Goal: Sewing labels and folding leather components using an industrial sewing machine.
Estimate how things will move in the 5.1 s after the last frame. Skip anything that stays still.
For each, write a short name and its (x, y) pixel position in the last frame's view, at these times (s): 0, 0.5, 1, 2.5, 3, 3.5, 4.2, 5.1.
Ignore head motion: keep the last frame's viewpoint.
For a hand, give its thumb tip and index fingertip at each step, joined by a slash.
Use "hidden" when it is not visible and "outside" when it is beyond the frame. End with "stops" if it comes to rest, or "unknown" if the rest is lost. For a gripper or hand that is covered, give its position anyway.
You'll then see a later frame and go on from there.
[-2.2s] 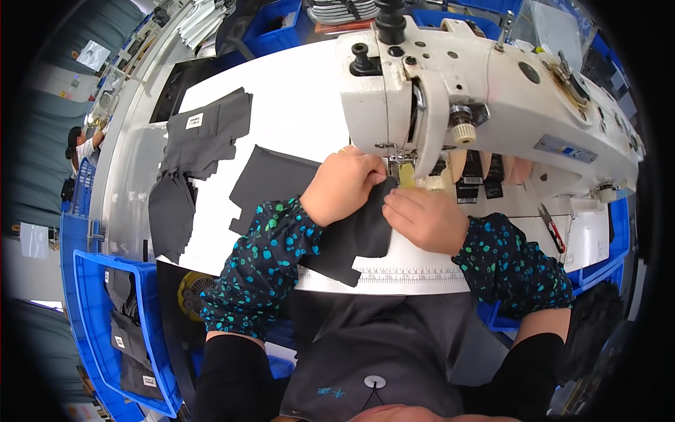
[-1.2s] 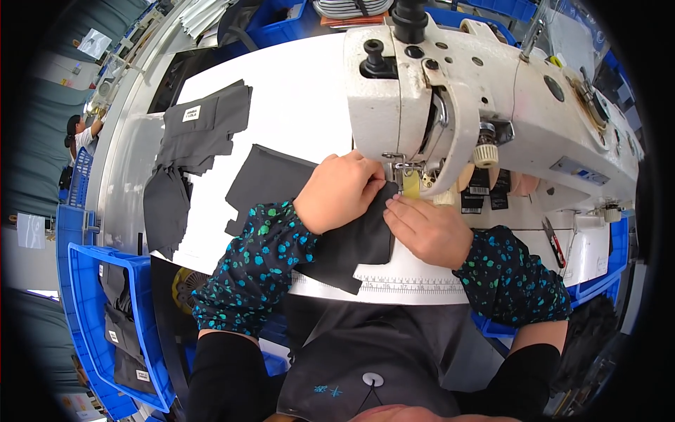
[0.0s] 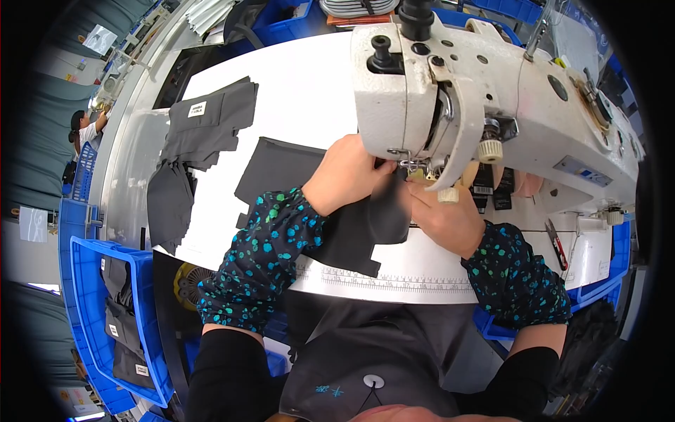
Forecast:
dark gray leather panel: (340, 222) (348, 218) (346, 213) (314, 186) stops
black printed care label: hidden hidden hidden (476, 189) (415, 206) (405, 217) (388, 231) (394, 197)
black printed label: hidden hidden hidden hidden hidden (502, 192) (411, 222) (396, 196)
left hand: (391, 159)/(391, 154) (389, 166)/(392, 152) (371, 169)/(366, 150) (373, 191)/(395, 179) (407, 215)/(414, 224) (403, 220)/(411, 211) (403, 222)/(406, 223) (375, 197)/(377, 190)
right hand: (415, 202)/(407, 194) (415, 212)/(404, 197) (405, 242)/(405, 234) (480, 197)/(482, 185) (422, 253)/(420, 241) (513, 192)/(508, 182) (396, 260)/(404, 257) (412, 209)/(423, 208)

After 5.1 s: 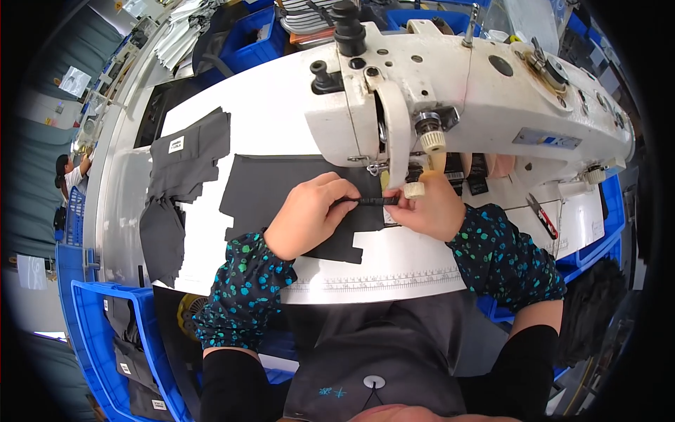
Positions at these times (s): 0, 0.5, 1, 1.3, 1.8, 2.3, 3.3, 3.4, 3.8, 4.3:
dark gray leather panel: (283, 195) (284, 198) (296, 202) (296, 202) (289, 191) (295, 191) (293, 191) (292, 191) (290, 190) (313, 194)
black printed care label: (369, 202) (376, 214) hidden hidden hidden hidden hidden hidden hidden hidden
black printed label: (371, 200) (376, 213) (356, 209) (386, 292) (360, 197) (361, 196) (363, 193) (363, 194) (366, 194) hidden
left hand: (350, 205)/(352, 198) (372, 218)/(367, 205) (352, 206)/(345, 205) (380, 286)/(382, 283) (357, 194)/(352, 188) (352, 189)/(350, 175) (364, 185)/(360, 170) (364, 185)/(362, 169) (357, 184)/(358, 168) (327, 183)/(326, 167)
right hand: (389, 210)/(400, 208) (384, 218)/(386, 212) (378, 226)/(380, 219) (375, 206)/(374, 200) (378, 254)/(378, 231) (378, 257)/(378, 232) (377, 247)/(382, 234) (378, 245)/(381, 234) (384, 217)/(378, 196) (385, 219)/(384, 203)

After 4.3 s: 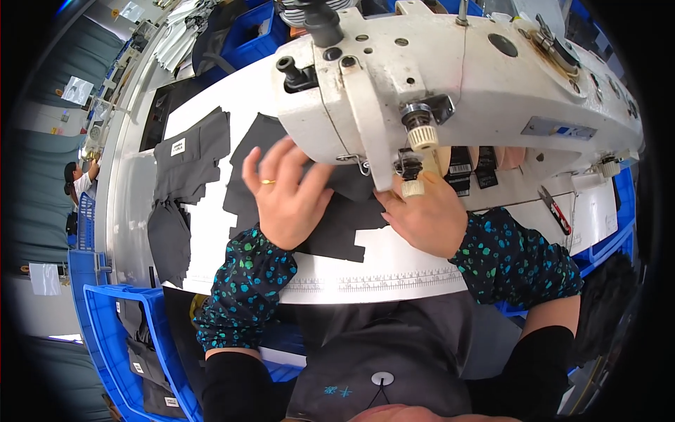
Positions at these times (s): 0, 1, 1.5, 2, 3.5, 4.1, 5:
dark gray leather panel: (311, 192) (292, 196) (291, 192) (287, 183) (281, 168) (281, 164) (328, 260)
left hand: (327, 180)/(324, 163) (357, 213)/(370, 195) (363, 213)/(375, 191) (358, 196)/(368, 179) (351, 189)/(365, 170) (314, 183)/(325, 171) (329, 205)/(326, 212)
right hand: (388, 215)/(387, 198) (394, 212)/(398, 208) (397, 229)/(397, 224) (395, 216)/(392, 207) (397, 197)/(395, 190) (391, 206)/(389, 199) (370, 243)/(351, 218)

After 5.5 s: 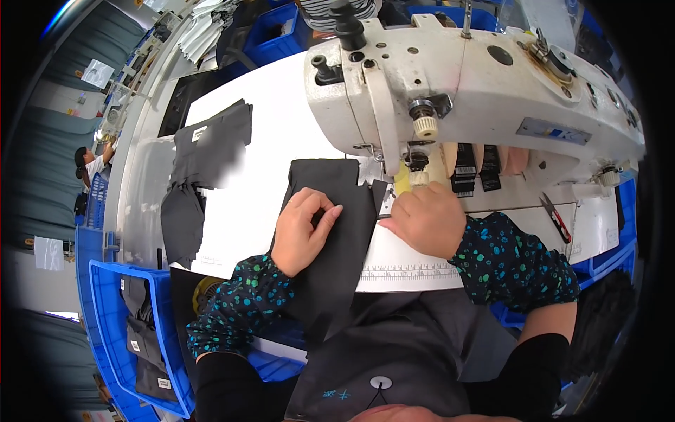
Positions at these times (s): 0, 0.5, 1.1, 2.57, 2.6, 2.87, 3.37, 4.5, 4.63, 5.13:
dark gray leather panel: (332, 245) (329, 238) (331, 238) (350, 243) (350, 243) (349, 243) (347, 229) (348, 221) (350, 219) (349, 200)
left hand: (335, 208)/(327, 210) (361, 206)/(359, 192) (367, 200)/(359, 192) (374, 175)/(364, 177) (375, 175)/(366, 177) (374, 174)/(364, 175) (373, 313)/(380, 281) (348, 140)/(350, 126) unknown
right hand: (389, 229)/(394, 207) (384, 242)/(373, 228) (385, 238)/(381, 228) (401, 229)/(393, 217) (402, 230)/(393, 217) (401, 230)/(394, 217) (398, 310)/(393, 297) (400, 287)/(394, 271) (401, 282)/(393, 272) (396, 241)/(391, 233)

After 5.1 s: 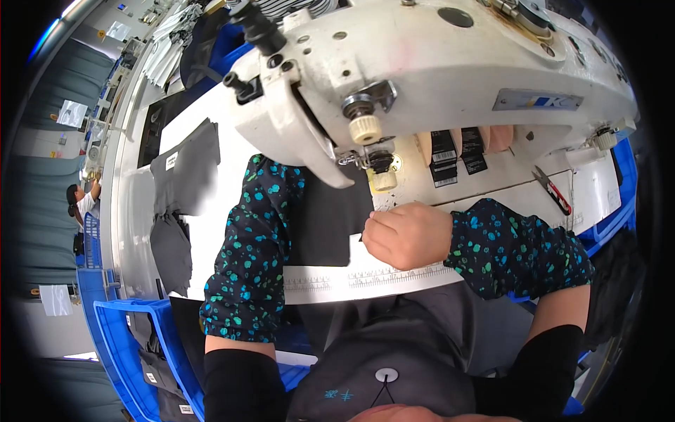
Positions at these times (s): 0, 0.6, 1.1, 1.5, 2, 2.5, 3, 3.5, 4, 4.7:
dark gray leather panel: (327, 206) (315, 195) (319, 174) (297, 148) (292, 148) (293, 221) (297, 226) (303, 226) (300, 223) (297, 215)
left hand: (328, 126)/(331, 111) (332, 127)/(336, 110) (341, 154)/(348, 139) (340, 134)/(341, 112) (332, 130)/(332, 106) (290, 181)/(268, 181) (345, 191)/(335, 178) (348, 179)/(339, 175) (349, 179)/(340, 177) (346, 167)/(339, 167)
right hand: (381, 241)/(375, 234) (376, 212)/(365, 205) (375, 213)/(372, 201) (372, 189)/(369, 172) (373, 198)/(369, 181) (372, 264)/(353, 234) (376, 238)/(357, 228) (378, 237)/(367, 226) (378, 236)/(371, 227) (383, 227)/(372, 217)

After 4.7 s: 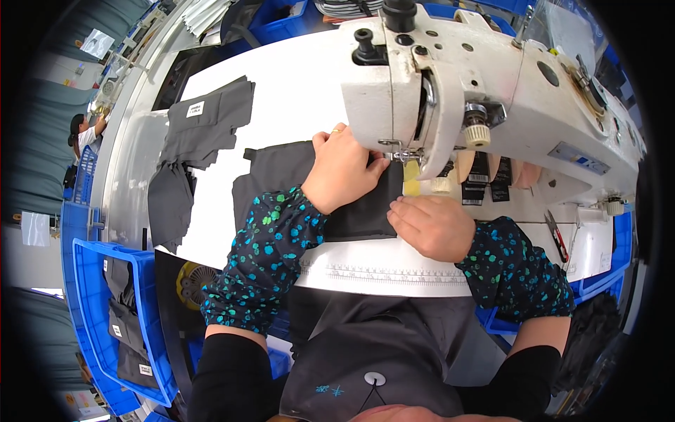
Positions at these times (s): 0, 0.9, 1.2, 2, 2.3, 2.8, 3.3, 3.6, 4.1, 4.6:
dark gray leather panel: (322, 195) (316, 187) (318, 182) (312, 153) (312, 152) (309, 144) (307, 138) (308, 134) (302, 200) (332, 249)
left hand: (380, 161)/(373, 159) (374, 233)/(381, 222) (370, 231)/(380, 224) (368, 206)/(385, 189) (369, 205)/(386, 190) (372, 184)/(387, 174) (372, 173)/(384, 165) (363, 171)/(374, 160) (343, 224)/(313, 225) (269, 248)/(278, 236)
right hand: (403, 228)/(397, 215) (402, 240)/(402, 236) (402, 234)/(403, 229) (412, 195)/(403, 187) (414, 202)/(403, 192) (407, 184)/(413, 182) (409, 179)/(410, 177) (410, 181)/(405, 172) (343, 270)/(350, 207) (397, 273)/(381, 230)

